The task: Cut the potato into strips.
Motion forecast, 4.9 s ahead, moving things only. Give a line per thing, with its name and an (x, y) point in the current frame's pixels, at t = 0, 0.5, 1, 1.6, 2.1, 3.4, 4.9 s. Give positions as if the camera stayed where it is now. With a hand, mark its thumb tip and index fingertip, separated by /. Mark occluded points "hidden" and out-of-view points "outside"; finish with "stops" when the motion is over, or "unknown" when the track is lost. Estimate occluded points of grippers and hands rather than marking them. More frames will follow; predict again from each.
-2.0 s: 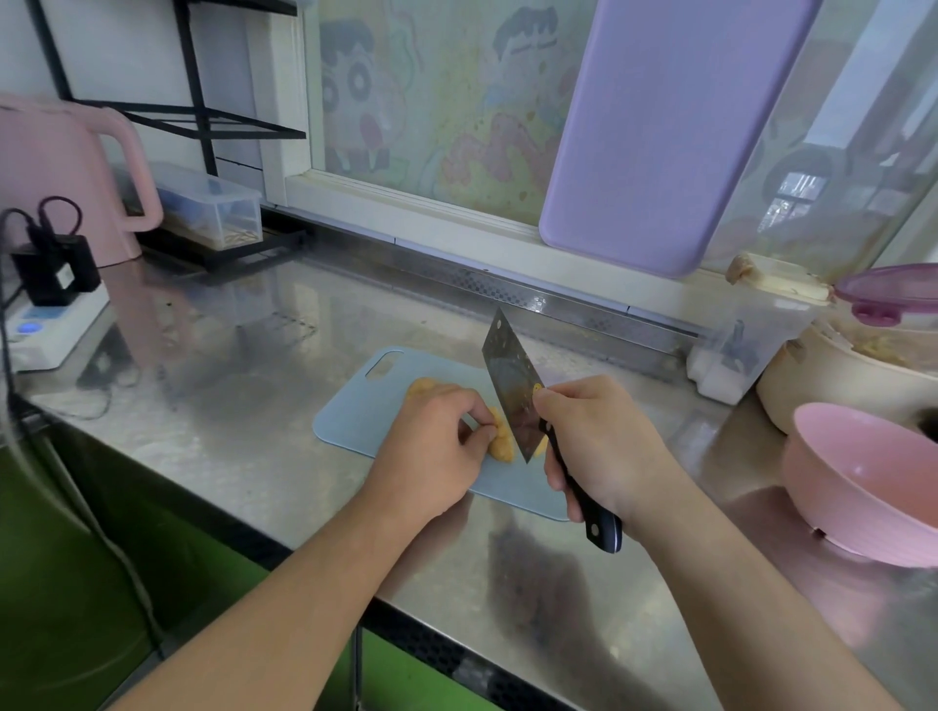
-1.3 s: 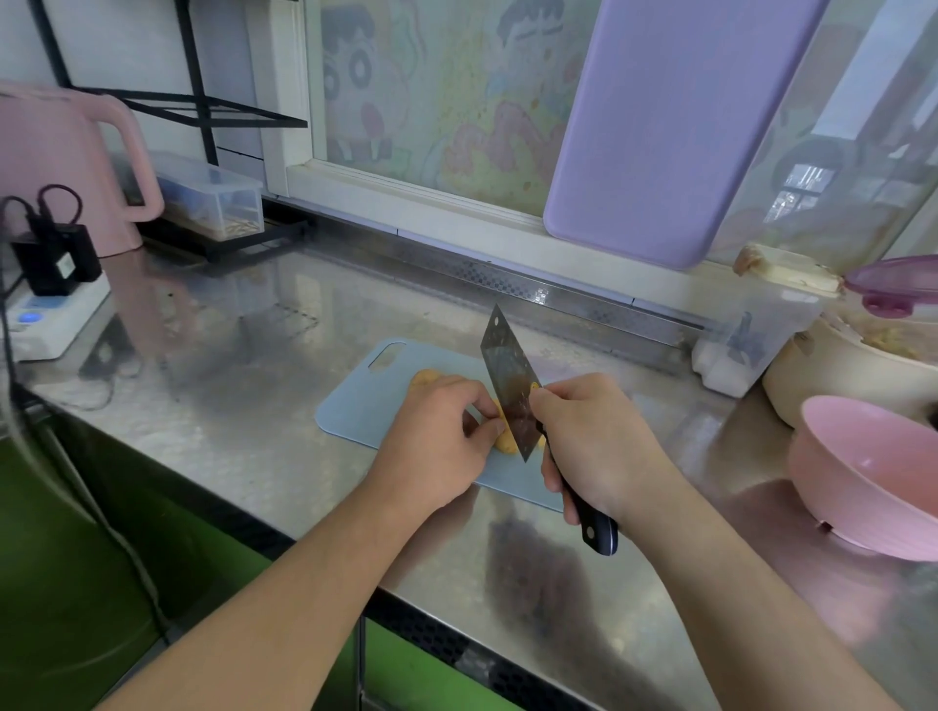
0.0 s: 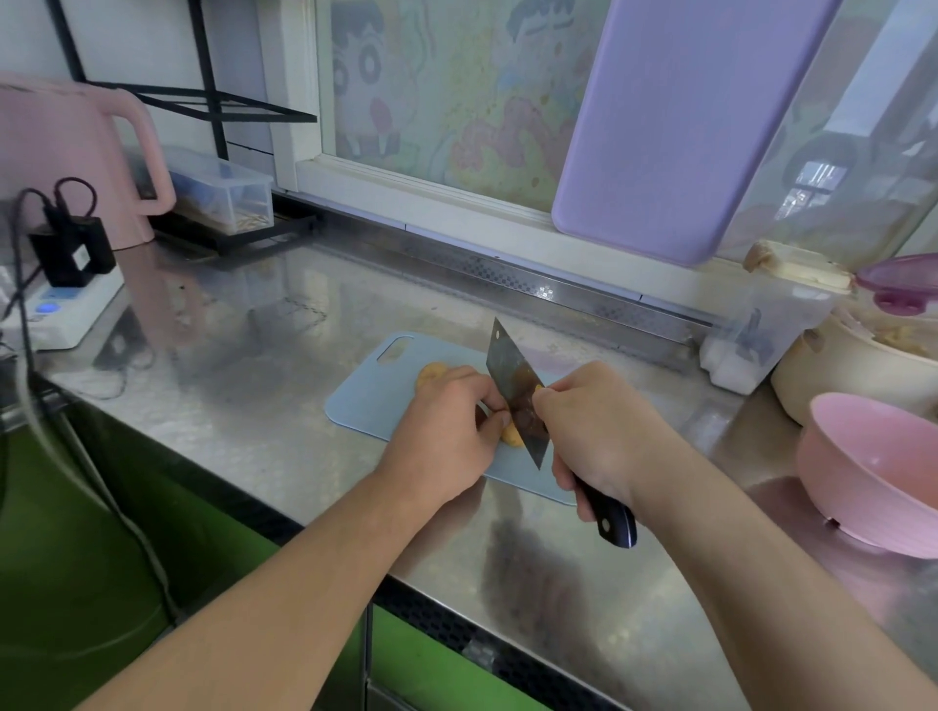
cleaver with black handle: (536, 418) (530, 411) (531, 416) (526, 422) (528, 428) (565, 433) (562, 441)
left hand: (501, 415)/(502, 422) (497, 414)/(501, 420) (496, 407)/(504, 413) (497, 418)/(503, 416) (503, 425)/(504, 417) (526, 444)/(512, 395) (528, 448)/(520, 401)
right hand: (550, 400)/(555, 439) (541, 402)/(544, 435) (543, 406)/(551, 440) (537, 408)/(546, 437) (542, 421)/(538, 456) (578, 426)/(590, 472) (570, 437)/(572, 463)

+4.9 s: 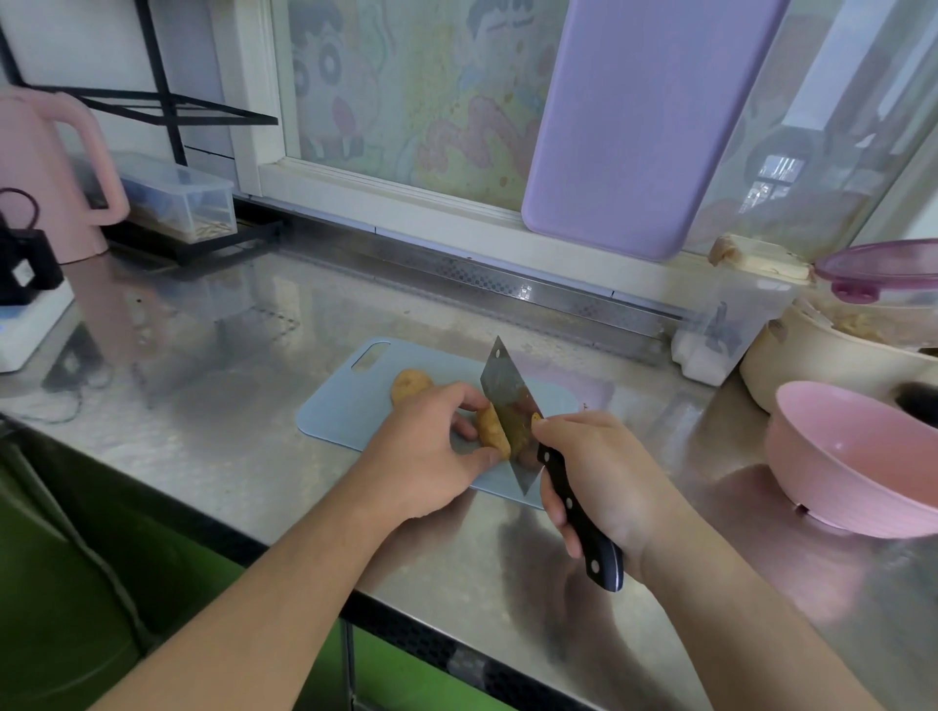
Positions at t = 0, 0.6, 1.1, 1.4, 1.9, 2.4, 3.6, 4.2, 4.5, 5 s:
cleaver with black handle: (535, 444) (534, 439) (536, 434) (539, 434) (554, 435) (560, 433) (582, 422) (548, 436) stops
sliced potato half: (492, 430) (492, 430) (492, 430) (492, 430) (492, 430) (492, 429) (472, 418) (472, 426) stops
left hand: (503, 451)/(493, 404) (495, 438)/(496, 394) (491, 444)/(494, 411) (481, 435)/(491, 405) (475, 433)/(512, 386) (469, 430)/(511, 429) (485, 420)/(463, 429) (486, 428)/(492, 406) (474, 435)/(487, 420) (474, 434)/(481, 431)
right hand: (543, 439)/(546, 466) (545, 426)/(548, 460) (551, 424)/(557, 455) (552, 421)/(556, 459) (566, 418)/(572, 457) (571, 417)/(575, 455) (595, 408)/(595, 433) (563, 423)/(566, 468) (560, 424)/(557, 464) (564, 420)/(558, 462)

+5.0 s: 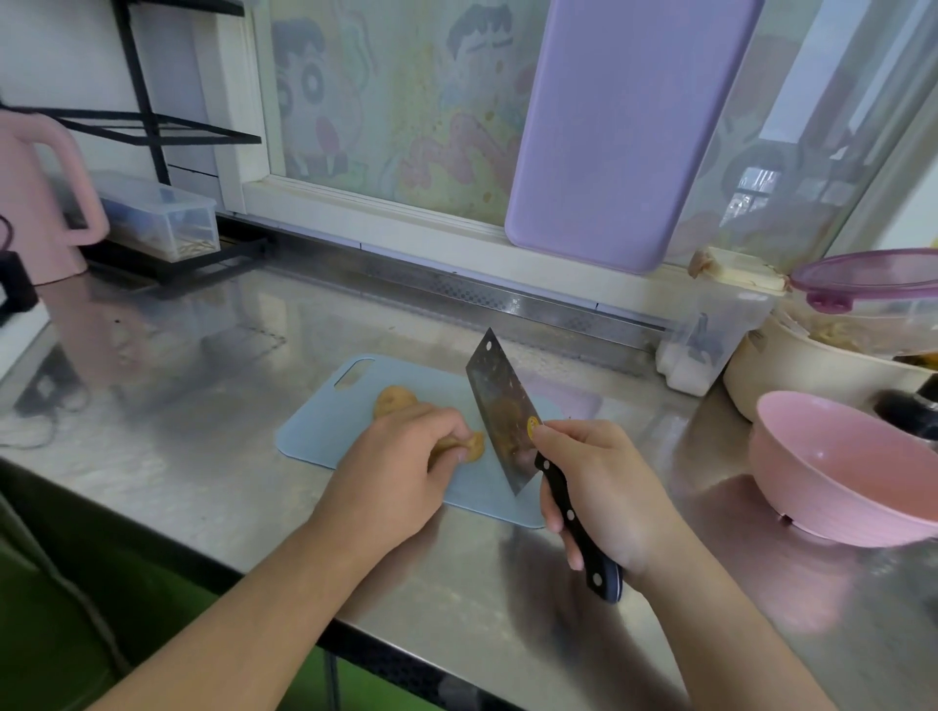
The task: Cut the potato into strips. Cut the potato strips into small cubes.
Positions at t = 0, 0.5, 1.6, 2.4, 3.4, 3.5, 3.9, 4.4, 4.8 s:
cleaver with black handle: (528, 447) (518, 439) (598, 413) (578, 423) (567, 436) (566, 437) (565, 445) (557, 423) (557, 431)
sliced potato half: (457, 444) (456, 445) (445, 450) (453, 445) (496, 440) stops
thin potato wedge: hidden hidden (510, 432) (463, 393) stops
left hand: (457, 452)/(464, 449) (459, 453)/(464, 450) (499, 436)/(524, 429) (452, 467)/(447, 444) (500, 438)/(507, 438) stops
right hand: (546, 436)/(541, 479) (536, 427)/(535, 466) (612, 400)/(609, 437) (596, 411)/(592, 451) (586, 425)/(584, 471) (587, 426)/(582, 471) (585, 434)/(583, 475) (572, 409)/(569, 450) (572, 415)/(571, 458)

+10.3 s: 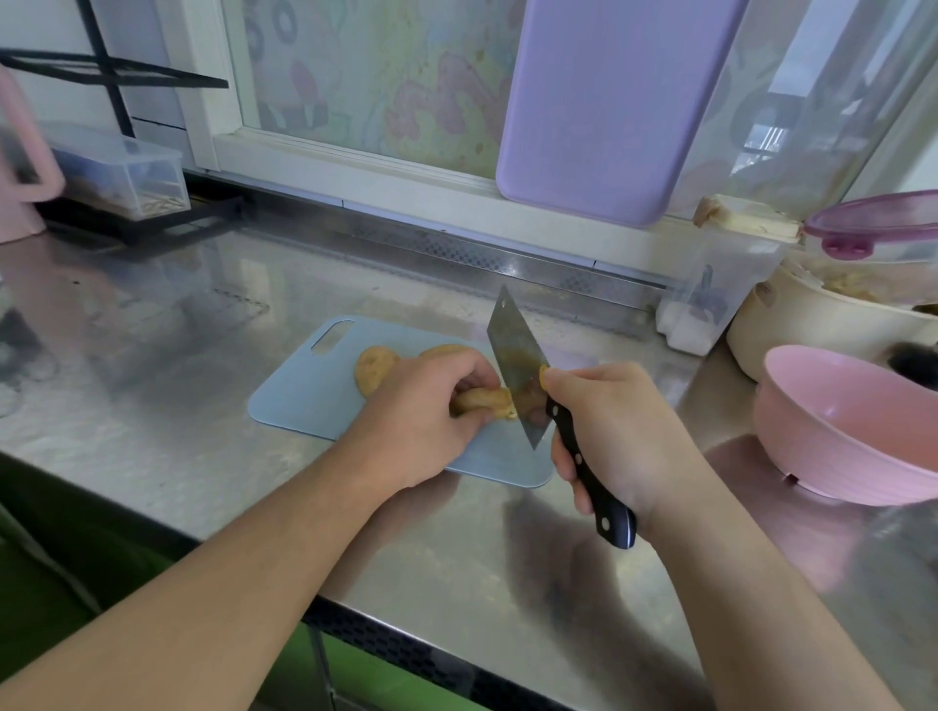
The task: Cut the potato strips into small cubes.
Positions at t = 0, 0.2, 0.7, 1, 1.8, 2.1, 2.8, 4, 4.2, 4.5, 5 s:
cleaver with black handle: (542, 400) (550, 393) (545, 398) (545, 399) (547, 384) (541, 391) (524, 407) (522, 408) (534, 397) stops
right hand: (560, 384)/(561, 434) (571, 377)/(567, 425) (564, 378)/(564, 429) (563, 379)/(565, 430) (564, 366)/(567, 420) (559, 370)/(555, 422) (543, 385)/(541, 429) (540, 385)/(536, 433) (557, 380)/(554, 434) stops

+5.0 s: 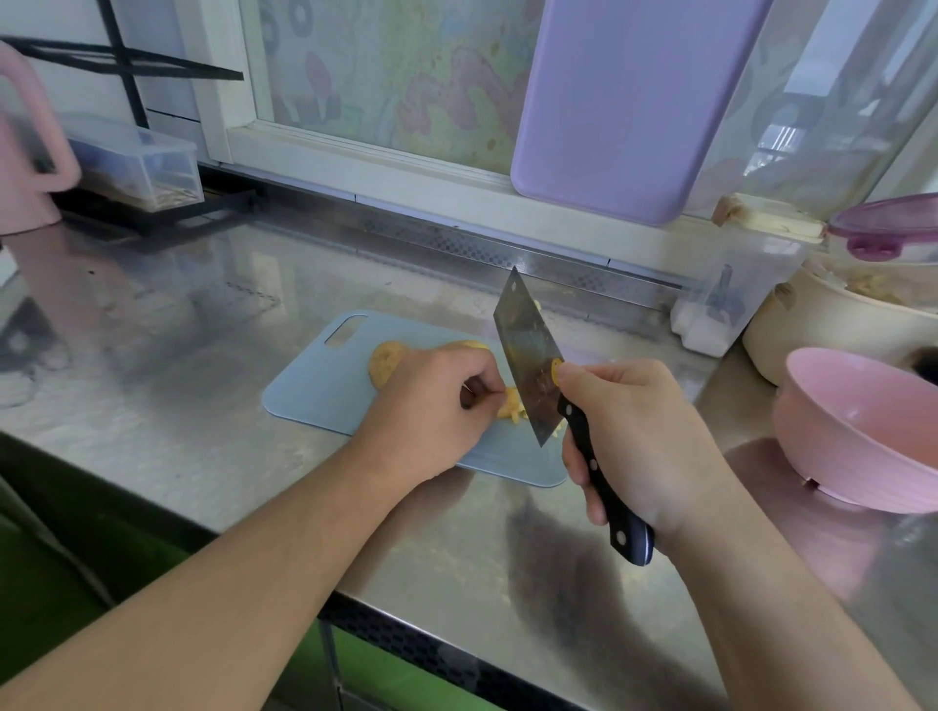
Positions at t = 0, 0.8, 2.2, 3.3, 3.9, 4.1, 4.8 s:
cleaver with black handle: (553, 396) (551, 424) (547, 425) (546, 435) (552, 414) (550, 417) (545, 433)
right hand: (576, 376)/(577, 429) (567, 401)/(563, 448) (564, 399)/(563, 449) (562, 408)/(556, 455) (568, 384)/(585, 446) (565, 387)/(578, 446) (560, 405)/(566, 459)

